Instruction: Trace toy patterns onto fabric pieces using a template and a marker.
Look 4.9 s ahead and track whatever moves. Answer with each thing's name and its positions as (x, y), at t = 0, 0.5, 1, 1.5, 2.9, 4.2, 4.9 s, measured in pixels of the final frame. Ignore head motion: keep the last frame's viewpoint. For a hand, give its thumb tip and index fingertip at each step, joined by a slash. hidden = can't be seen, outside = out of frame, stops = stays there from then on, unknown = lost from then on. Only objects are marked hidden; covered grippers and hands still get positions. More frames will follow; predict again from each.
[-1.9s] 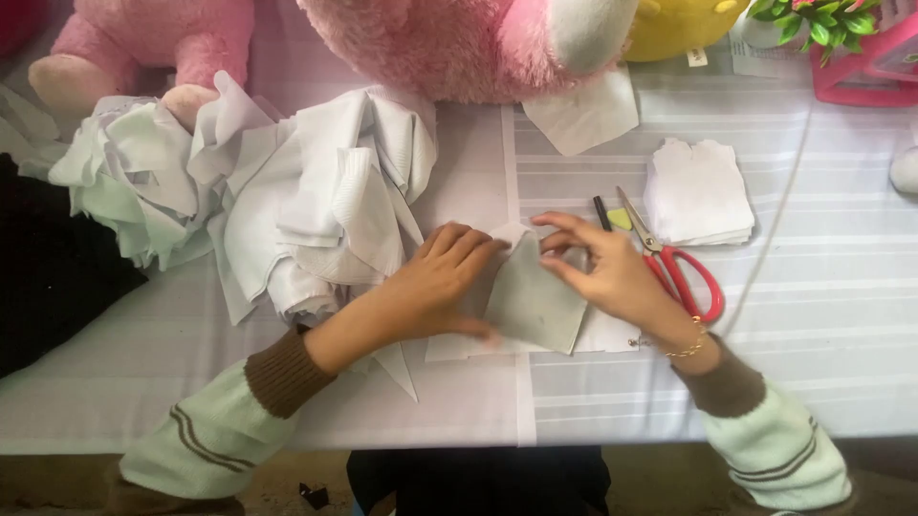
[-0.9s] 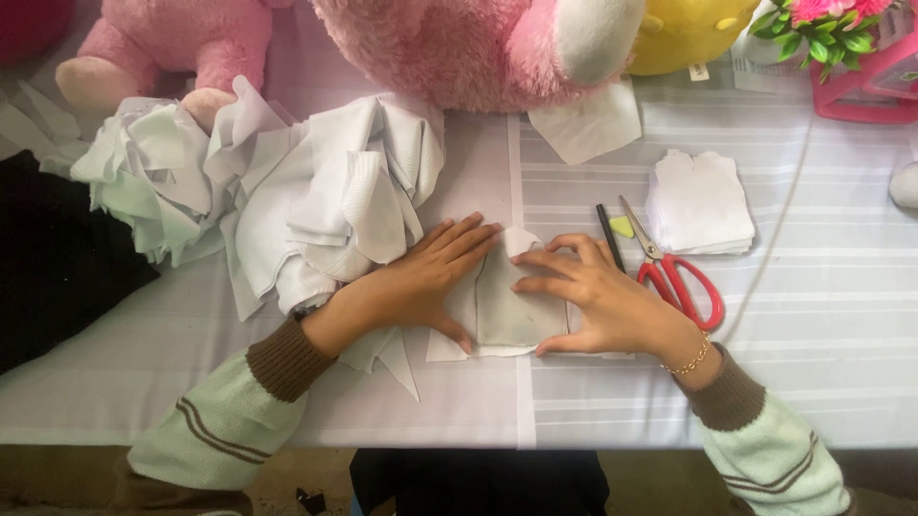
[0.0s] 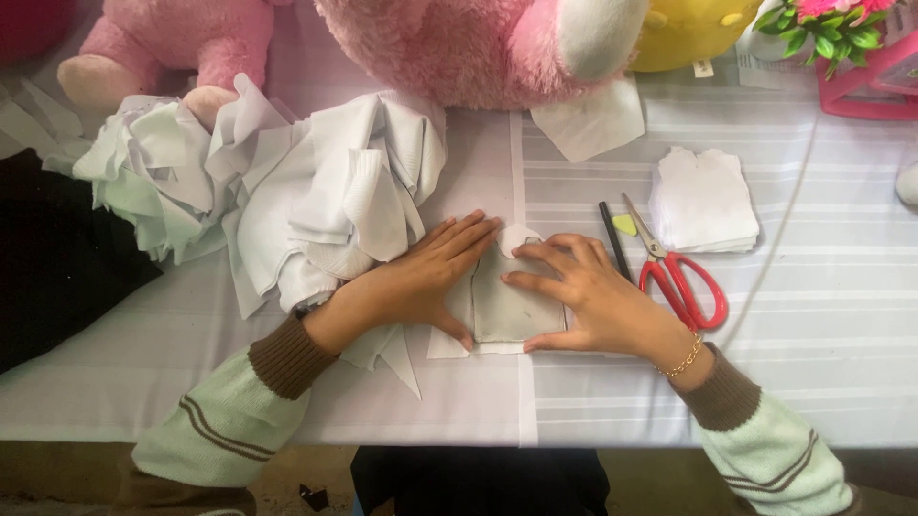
black marker pen: (617, 244) (617, 244) (617, 244) (617, 244) (636, 239) (560, 271) (578, 263)
left hand: (470, 360)/(495, 236) (475, 355)/(495, 234) (471, 352)/(495, 241) (469, 355)/(493, 240) (490, 356)/(510, 280) (512, 338)/(500, 284) (529, 315)/(533, 289)
right hand: (526, 358)/(506, 280) (540, 354)/(525, 269) (543, 356)/(529, 282) (543, 359)/(534, 284) (634, 241)/(635, 247) (564, 283)/(553, 272) (572, 273)/(562, 268)

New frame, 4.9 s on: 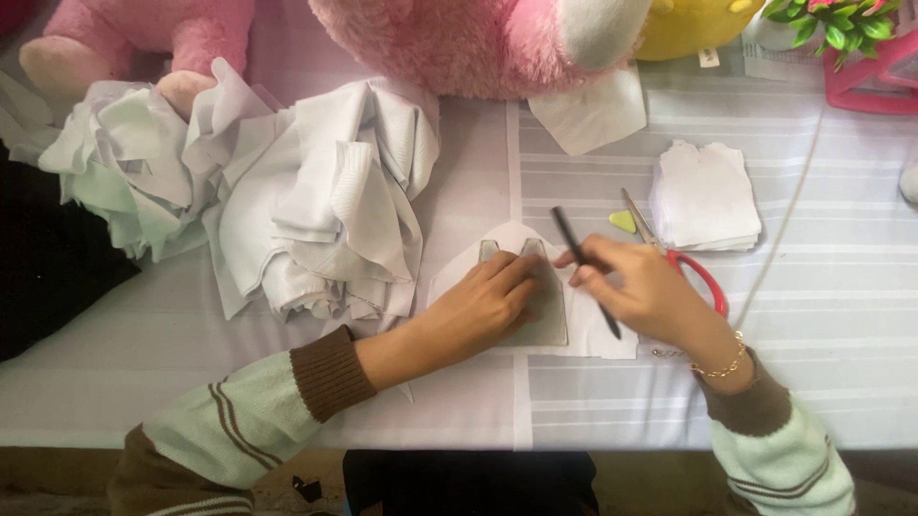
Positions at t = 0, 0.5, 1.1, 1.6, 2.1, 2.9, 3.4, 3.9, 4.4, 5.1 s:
black marker pen: (587, 272) (627, 236) (614, 242) (609, 248) (608, 249) (612, 249) (615, 263) (609, 254) (617, 276) (615, 259)
left hand: (528, 313)/(532, 287) (525, 313)/(540, 294) (529, 322)/(556, 296) (535, 334)/(551, 303) (538, 335)/(549, 303) (538, 335)/(550, 303) (539, 336)/(550, 304) (541, 337)/(559, 301) stops
right hand: (573, 272)/(563, 267) (609, 236)/(622, 230) (600, 240)/(606, 241) (599, 245)/(600, 252) (599, 249)/(598, 253) (604, 246)/(602, 252) (603, 258)/(601, 268) (598, 250)/(598, 255) (604, 269)/(602, 279) (602, 254)/(604, 262)

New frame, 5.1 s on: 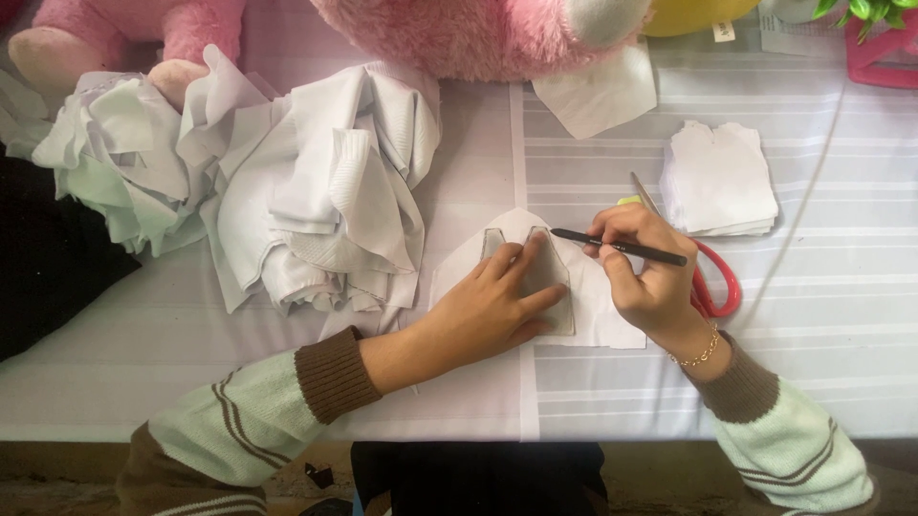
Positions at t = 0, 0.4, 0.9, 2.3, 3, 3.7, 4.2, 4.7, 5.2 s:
black marker pen: (618, 245) (613, 245) (619, 268) (629, 332) (629, 351) (632, 365) (618, 218) (604, 217) (607, 214)
right hand: (605, 240)/(607, 248) (601, 239)/(600, 247) (606, 261)/(603, 274) (612, 319)/(610, 334) (611, 338)/(611, 351) (626, 354)/(617, 360) (603, 212)/(606, 219) (588, 212)/(589, 220) (594, 208)/(594, 219)

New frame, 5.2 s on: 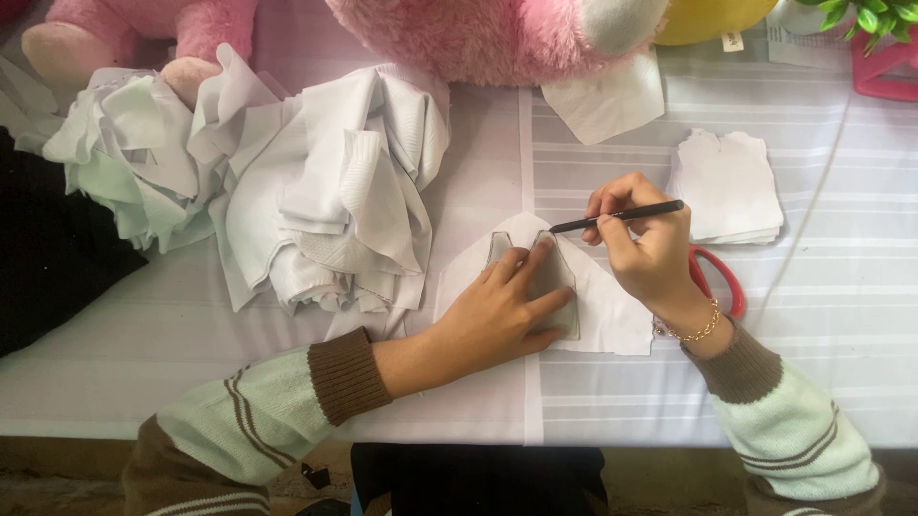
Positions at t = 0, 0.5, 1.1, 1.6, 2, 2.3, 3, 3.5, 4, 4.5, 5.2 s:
black marker pen: (615, 216) (611, 216) (604, 228) (593, 243) (592, 247) (640, 233) (582, 252) (575, 254) (640, 229) (581, 242) (579, 245)
left hand: (554, 333)/(569, 293) (554, 334)/(567, 294) (554, 333)/(572, 294) (554, 334)/(572, 292) (557, 335)/(572, 293) (556, 331)/(573, 292) (537, 317)/(563, 292) (544, 326)/(510, 272) (548, 327)/(510, 278) (551, 325)/(532, 271) (551, 323)/(538, 273)
right hand: (603, 210)/(603, 221) (599, 212)/(597, 221) (588, 223)/(593, 232) (578, 238)/(581, 246) (576, 240)/(578, 249) (621, 220)/(622, 234) (577, 253)/(565, 254) (574, 252)/(560, 251) (628, 206)/(599, 203) (574, 224)/(562, 242) (569, 227)/(559, 249)

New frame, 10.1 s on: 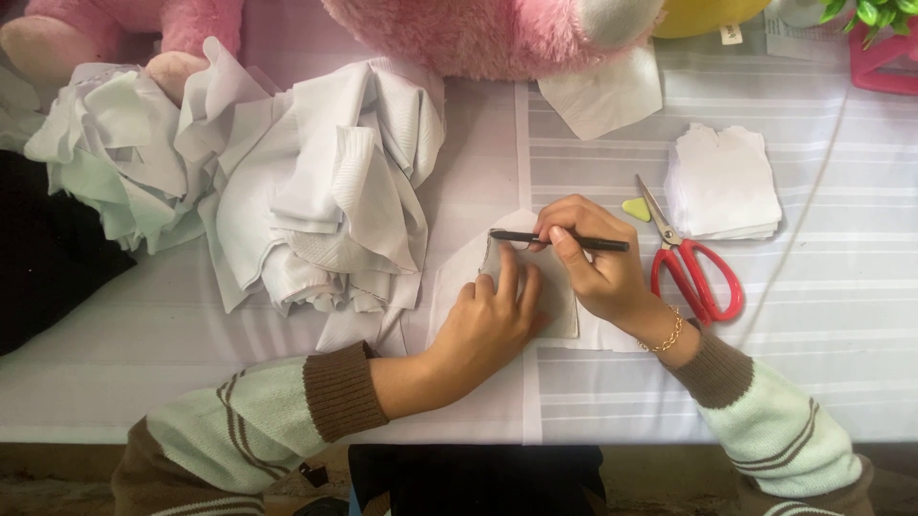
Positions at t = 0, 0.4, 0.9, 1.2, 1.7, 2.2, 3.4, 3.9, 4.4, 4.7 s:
black marker pen: (559, 241) (560, 245) (559, 250) (554, 259) (564, 254) (571, 262) (609, 229) (529, 243) (513, 252) (511, 249)
left hand: (545, 310)/(530, 264) (547, 312)/(531, 266) (543, 310)/(525, 273) (540, 310)/(524, 276) (544, 310)/(525, 277) (541, 308)/(528, 269) (525, 316)/(519, 265) (524, 320)/(515, 268) (530, 325)/(526, 275) (534, 326)/(522, 272)
right hand: (553, 224)/(541, 245) (551, 226)/(540, 249) (547, 232)/(535, 252) (540, 244)/(529, 263) (550, 239)/(539, 258) (575, 264)/(559, 261) (583, 214)/(564, 214) (515, 219)/(512, 242) (495, 233)/(506, 256) (494, 229)/(506, 252)

